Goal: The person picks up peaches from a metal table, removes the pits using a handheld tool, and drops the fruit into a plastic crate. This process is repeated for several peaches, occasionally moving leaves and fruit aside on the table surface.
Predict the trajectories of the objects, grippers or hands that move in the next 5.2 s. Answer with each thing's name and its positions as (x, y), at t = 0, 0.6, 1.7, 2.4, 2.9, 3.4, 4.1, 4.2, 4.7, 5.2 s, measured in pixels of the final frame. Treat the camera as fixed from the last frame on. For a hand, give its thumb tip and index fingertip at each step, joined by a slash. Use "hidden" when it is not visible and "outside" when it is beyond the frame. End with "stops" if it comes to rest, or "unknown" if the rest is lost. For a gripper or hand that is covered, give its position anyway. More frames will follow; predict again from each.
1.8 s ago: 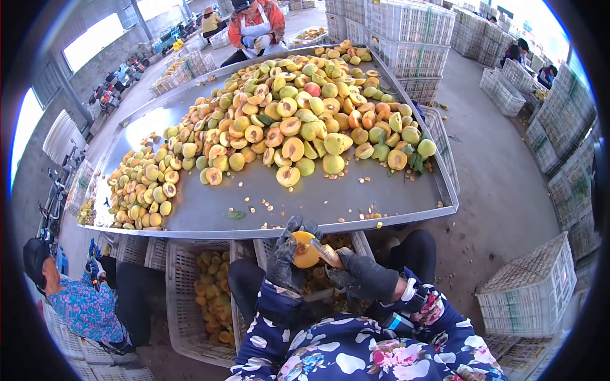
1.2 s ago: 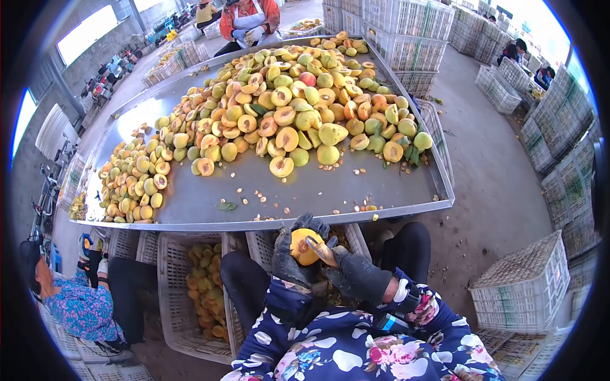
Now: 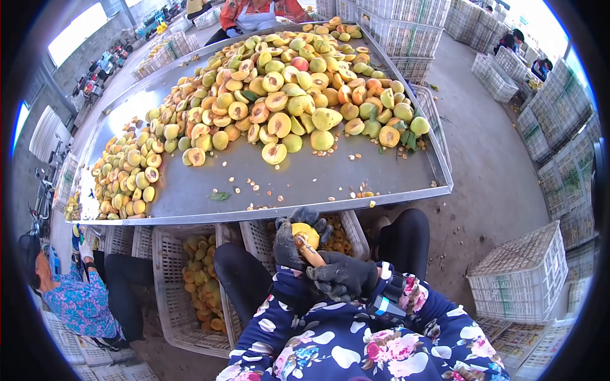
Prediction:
wooden-handled pitting knife: (310, 252) (330, 254) (340, 205) (345, 220) (321, 247) (315, 250) (315, 261) (313, 261) (307, 262) (304, 263)
yellow peach half: (274, 153) (274, 153) (310, 221) (311, 239) (305, 243) (307, 245) (302, 254) (301, 255) (297, 255) (297, 255)
left hand: (290, 226)/(308, 216) (211, 227)/(212, 221) (307, 212)/(314, 202) (302, 229)/(315, 216) (292, 226)/(308, 216) (297, 231)/(307, 219) (286, 232)/(309, 227) (284, 232)/(308, 229) (282, 235)/(301, 230) (284, 235)/(302, 231)
right hand: (313, 272)/(307, 273) (331, 271)/(331, 262) (334, 230)/(329, 214) (337, 242)/(333, 231) (331, 269)/(330, 253) (324, 270)/(323, 257) (328, 282)/(327, 273) (324, 281)/(323, 272) (312, 282)/(308, 273) (308, 276)/(308, 274)

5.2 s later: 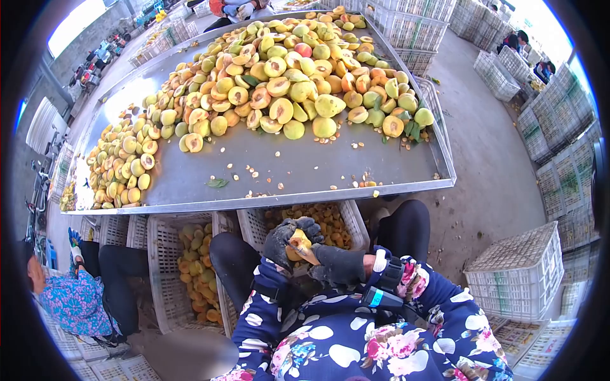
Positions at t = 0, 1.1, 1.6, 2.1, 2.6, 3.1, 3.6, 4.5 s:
wooden-handled pitting knife: (306, 253) (327, 237) (323, 244) (321, 249) (319, 252) (324, 226) (321, 230) (317, 245)
yellow peach half: (281, 110) (281, 110) (281, 110) (284, 105) (277, 127) (296, 214) (308, 223) (310, 237)
left hand: (285, 224)/(304, 220) (291, 221)/(298, 215) (183, 231)/(180, 231) (289, 102)/(272, 104) (272, 117)/(283, 113) (281, 197)/(296, 182) (302, 206)/(314, 195) (302, 217)/(316, 210)
right hand: (311, 268)/(309, 265) (328, 256)/(322, 259) (334, 262)/(336, 255) (331, 264)/(329, 259) (327, 253)/(322, 255) (335, 250)/(335, 231) (333, 252)/(333, 237) (331, 260)/(332, 254)

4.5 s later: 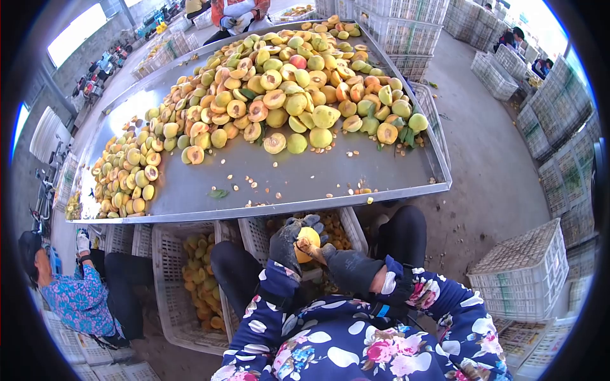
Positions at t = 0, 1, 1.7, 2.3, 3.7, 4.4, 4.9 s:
wooden-handled pitting knife: (313, 251) (312, 249) (320, 254) (326, 263) (344, 202) (334, 220) (320, 247)
yellow peach half: (274, 143) (274, 143) (274, 143) (274, 143) (327, 234) (309, 237) (303, 240)
left hand: (297, 225)/(311, 218) (298, 222)/(307, 212) (297, 218)/(315, 219) (194, 229)/(193, 232) (323, 233)/(327, 216) (294, 215)/(317, 205) (284, 223)/(302, 213)
right hand: (326, 265)/(327, 259) (316, 269)/(307, 263) (329, 272)/(315, 265) (337, 272)/(336, 266) (340, 223)/(335, 215) (329, 239)/(330, 221) (327, 271)/(329, 254)

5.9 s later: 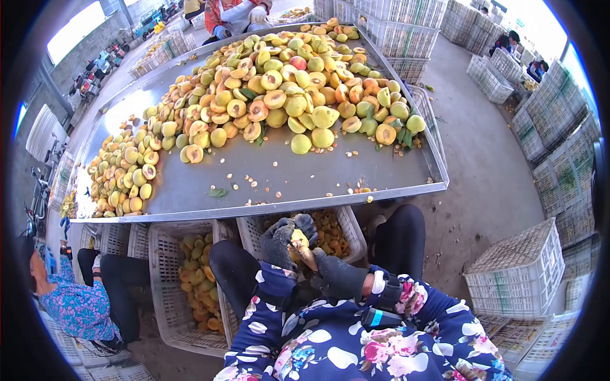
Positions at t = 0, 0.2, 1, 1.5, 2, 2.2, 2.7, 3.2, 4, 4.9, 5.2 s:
wooden-handled pitting knife: (306, 254) (304, 255) (300, 255) (298, 258) (295, 261) (294, 259) (305, 246) (310, 245) (316, 243) (315, 223) (314, 224)
yellow peach half: (298, 244) (297, 245) (294, 246) (293, 247) (293, 244) (291, 244) (281, 244) hidden hidden hidden hidden
yellow-green peach half: (301, 144) (301, 144) (301, 144) (301, 144) (301, 144) (301, 144) (301, 144) (301, 144) (296, 159) (302, 218) (302, 219)
left hand: (292, 233)/(299, 228) (298, 234)/(301, 229) (279, 225)/(297, 221) (280, 228)/(300, 220) (271, 231)/(291, 215) (275, 228)/(296, 214) (273, 230)/(280, 216) (173, 244)/(169, 240) (302, 147)/(300, 143) (287, 199)/(306, 193) (288, 201)/(305, 193)
right hand: (314, 276)/(311, 261) (312, 278)/(310, 268) (305, 275)/(301, 274) (300, 277)/(299, 278) (295, 279)/(296, 281) (295, 277)/(294, 280) (306, 268)/(303, 268) (337, 266)/(339, 260) (329, 257)/(323, 244) (325, 240)/(322, 229) (323, 233)/(319, 230)

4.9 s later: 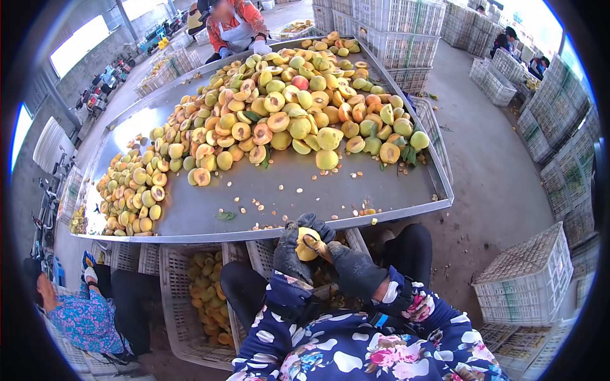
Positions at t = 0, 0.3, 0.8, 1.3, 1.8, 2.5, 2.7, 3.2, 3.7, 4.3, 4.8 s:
wooden-handled pitting knife: (319, 249) (319, 248) (319, 253) (318, 259) (320, 261) (335, 269) (328, 275) (326, 270) (329, 255) (338, 235) (347, 240)
yellow peach half: (257, 153) (257, 153) (257, 153) (257, 153) (257, 153) (257, 153) (257, 153) (262, 152) (272, 197) (314, 255) (306, 253)
sprig of green leaves: (266, 158) (266, 158) (266, 158) (266, 158) (266, 158) (266, 158) (266, 158) (275, 169) (289, 184) (326, 222) (315, 219)
left hand: (292, 226)/(310, 219) (293, 228)/(309, 219) (308, 232)/(317, 228) (293, 235)/(307, 226) (299, 235)/(316, 230) (226, 249)/(223, 245) (207, 231)/(207, 237) (264, 149)/(244, 140) (292, 197)/(289, 187) (303, 240)/(318, 234) (397, 229)/(402, 223)
right hand: (329, 265)/(326, 254) (327, 257)/(324, 254) (331, 261)/(329, 258) (319, 274)/(316, 271) (323, 277)/(315, 274) (340, 284)/(338, 278) (334, 286)/(335, 281) (329, 283)/(332, 275) (335, 272)/(328, 262) (336, 248)/(338, 236) (324, 254)/(324, 256)

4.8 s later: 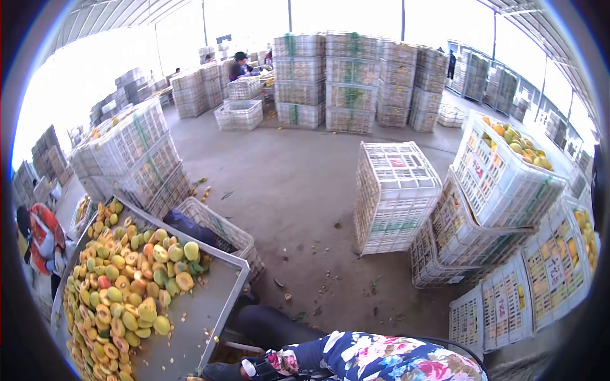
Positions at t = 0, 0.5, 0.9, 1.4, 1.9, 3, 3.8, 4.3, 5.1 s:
wooden-handled pitting knife: (204, 371) (217, 365) (226, 360) outside outside outside outside outside hidden
left hand: (213, 340)/(215, 330) (227, 329)/(228, 318) outside outside outside outside outside outside outside
right hand: outside (225, 378)/(214, 371) (236, 369)/(228, 364) outside outside outside outside outside outside

